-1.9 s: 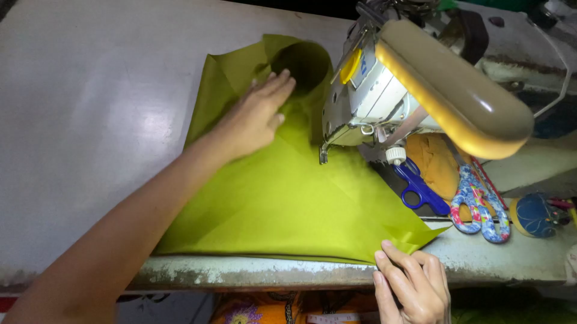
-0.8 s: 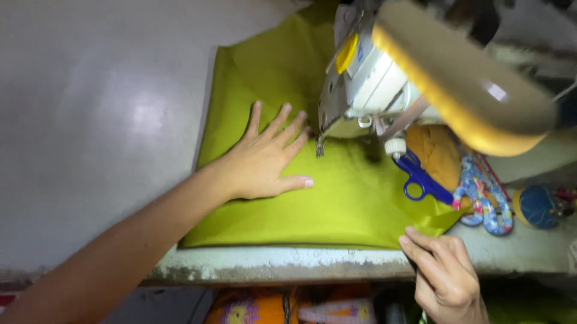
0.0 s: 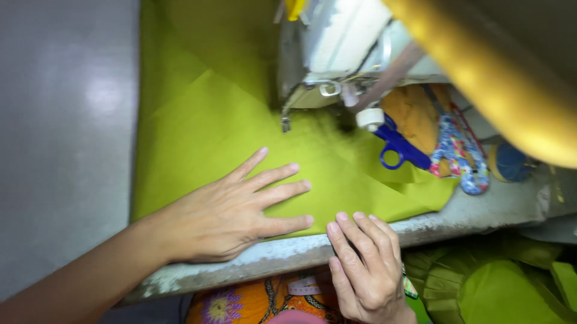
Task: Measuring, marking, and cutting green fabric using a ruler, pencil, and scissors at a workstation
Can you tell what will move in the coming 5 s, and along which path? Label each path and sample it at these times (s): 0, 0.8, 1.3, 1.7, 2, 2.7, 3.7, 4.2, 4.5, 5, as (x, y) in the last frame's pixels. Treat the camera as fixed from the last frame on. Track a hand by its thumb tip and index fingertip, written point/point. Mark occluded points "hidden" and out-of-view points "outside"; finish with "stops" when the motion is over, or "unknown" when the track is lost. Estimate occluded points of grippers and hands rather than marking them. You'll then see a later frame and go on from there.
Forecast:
folded green fabric: (243, 126) (227, 130) stops
white measuring tape: (305, 286) (305, 286) (305, 286) (305, 286) (305, 286) (305, 286) (305, 286) (303, 279) (294, 277) (386, 317)
left hand: (266, 227)/(310, 223) (291, 232)/(303, 227) (275, 216)/(300, 198) (267, 192)/(316, 186) (300, 232)/(328, 222) (303, 236)/(331, 228) (342, 216)/(365, 207) (336, 209)/(359, 199) unknown
right hand: (335, 260)/(332, 227) (422, 222)/(407, 215) (422, 217)/(407, 213) (423, 218)/(407, 214) (426, 227)/(404, 218) (396, 257)/(398, 222) (384, 271)/(379, 271) (333, 295)/(326, 286) (338, 306)/(329, 297) (436, 315)/(416, 317)

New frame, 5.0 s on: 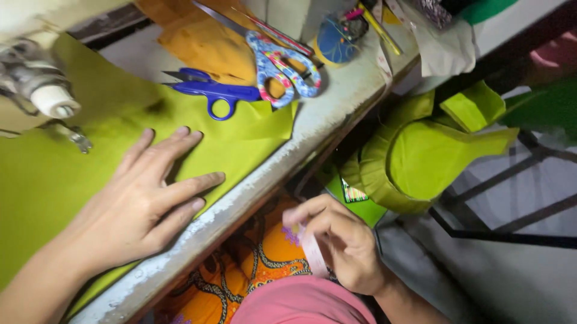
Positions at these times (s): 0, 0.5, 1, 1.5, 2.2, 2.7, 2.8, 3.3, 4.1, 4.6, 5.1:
white measuring tape: (312, 250) (256, 208) (233, 226) (217, 220) (241, 179) (229, 176) (228, 176) (230, 180) (230, 178) (274, 198) hidden
yellow pencil: (380, 29) (380, 29) (380, 29) (380, 29) (380, 29) (380, 29) (380, 29) (380, 29) (380, 21) (358, 87) (292, 58)
left hand: (197, 205)/(219, 180) (195, 204)/(204, 178) (211, 233)/(235, 192) (214, 198)/(225, 202) (199, 196)/(208, 180) (199, 194)/(220, 163) (201, 192)/(222, 168) (206, 201)/(226, 176) (205, 202)/(228, 178) (246, 205)/(257, 185) (236, 196)/(245, 178)
right hand: (310, 236)/(300, 247) (274, 195)/(267, 189) (269, 208)/(258, 202) (247, 235)/(256, 212) (260, 193)/(251, 178) (257, 193)/(248, 187) (257, 196)/(248, 188) (259, 196)/(248, 190) (395, 38)/(382, 7) (366, 82)/(339, 82) (273, 118)/(279, 121)

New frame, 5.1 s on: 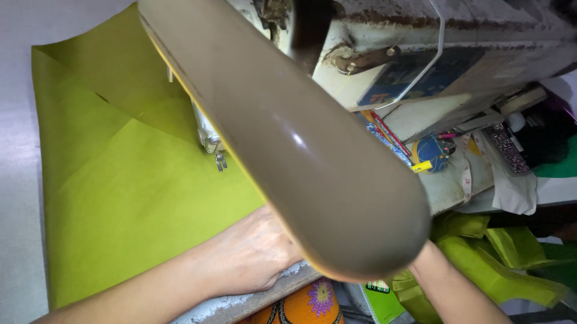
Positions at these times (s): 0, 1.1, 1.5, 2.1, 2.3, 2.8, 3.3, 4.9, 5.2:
white measuring tape: hidden (319, 242) (254, 281) (251, 286) (247, 290) (242, 290) (243, 293) (233, 309) outside
yellow pencil: (421, 167) (339, 289) outside outside outside outside (339, 253) outside outside
left hand: (286, 245)/(302, 231) (224, 282)/(237, 259) (231, 294)/(244, 272) (232, 287)/(235, 270) (231, 286)/(240, 268) (220, 280)/(232, 269) (213, 282)/(226, 271) (132, 317)/(132, 304) outside/(103, 311)
right hand: (383, 205)/(389, 209) (345, 306)/(325, 273) outside/(254, 304) outside outside outside (280, 258)/(271, 250) outside outside

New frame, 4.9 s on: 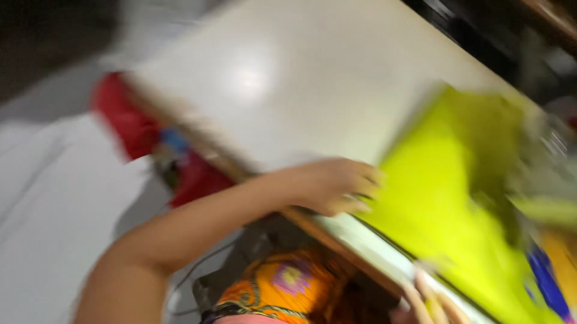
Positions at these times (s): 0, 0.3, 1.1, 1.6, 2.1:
white measuring tape: (426, 268) (385, 220) (359, 214) (357, 211) (352, 227)
yellow pencil: (435, 310) (395, 285) (370, 263) (366, 262) (461, 238)
left hand: (369, 213)/(371, 207) (353, 208)/(370, 195) (357, 204)/(357, 205) (358, 203)/(355, 205) (357, 209)/(359, 205)
right hand: (399, 296)/(400, 273) (379, 267)/(377, 246) (348, 246)/(351, 238) (344, 247)/(347, 240) (413, 216)/(401, 200)

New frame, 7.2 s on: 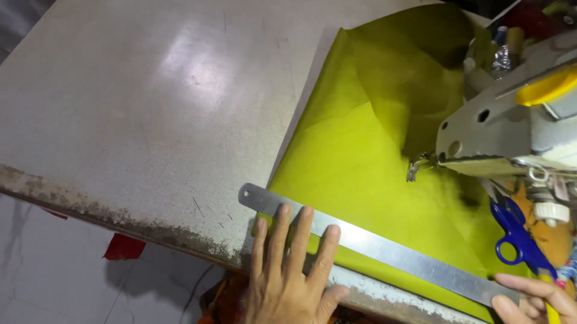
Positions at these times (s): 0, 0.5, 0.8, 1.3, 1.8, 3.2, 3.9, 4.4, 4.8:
yellow pencil: (550, 302) (532, 312) (520, 319) (517, 321) (526, 322) hidden (531, 316) outside outside
steel ruler: (379, 248) (364, 245) (347, 245) (339, 254) (357, 244) (373, 247) (368, 241) (344, 231) (346, 231)
left hand: (351, 289)/(335, 230) (349, 302)/(334, 236) (342, 295)/(328, 236) (319, 236)/(329, 222) (358, 288)/(341, 245) (359, 293)/(356, 244) (359, 291)/(357, 239) (350, 283)/(347, 232) (350, 284)/(347, 231)

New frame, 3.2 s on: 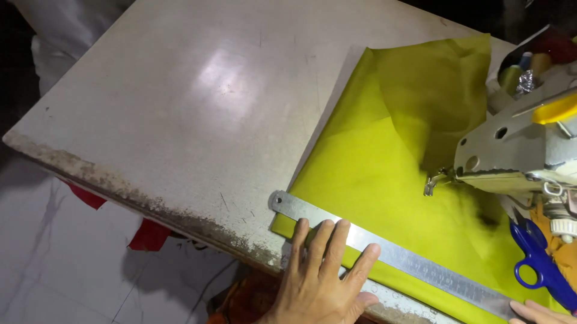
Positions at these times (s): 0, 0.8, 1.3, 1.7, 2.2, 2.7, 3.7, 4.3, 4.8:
yellow pencil: hidden outside outside outside outside (435, 240) (540, 284) (552, 282) outside
steel ruler: (392, 255) (386, 251) (363, 237) (366, 237) (389, 249) (381, 247) (384, 246) (378, 242) (376, 244)
left hand: (375, 300)/(376, 250) (375, 298)/(377, 245) (368, 287)/(367, 238) (368, 288)/(367, 237) (398, 318)/(405, 251) (402, 314)/(400, 257) (393, 307)/(401, 249) outside/(472, 285) outside/(475, 286)

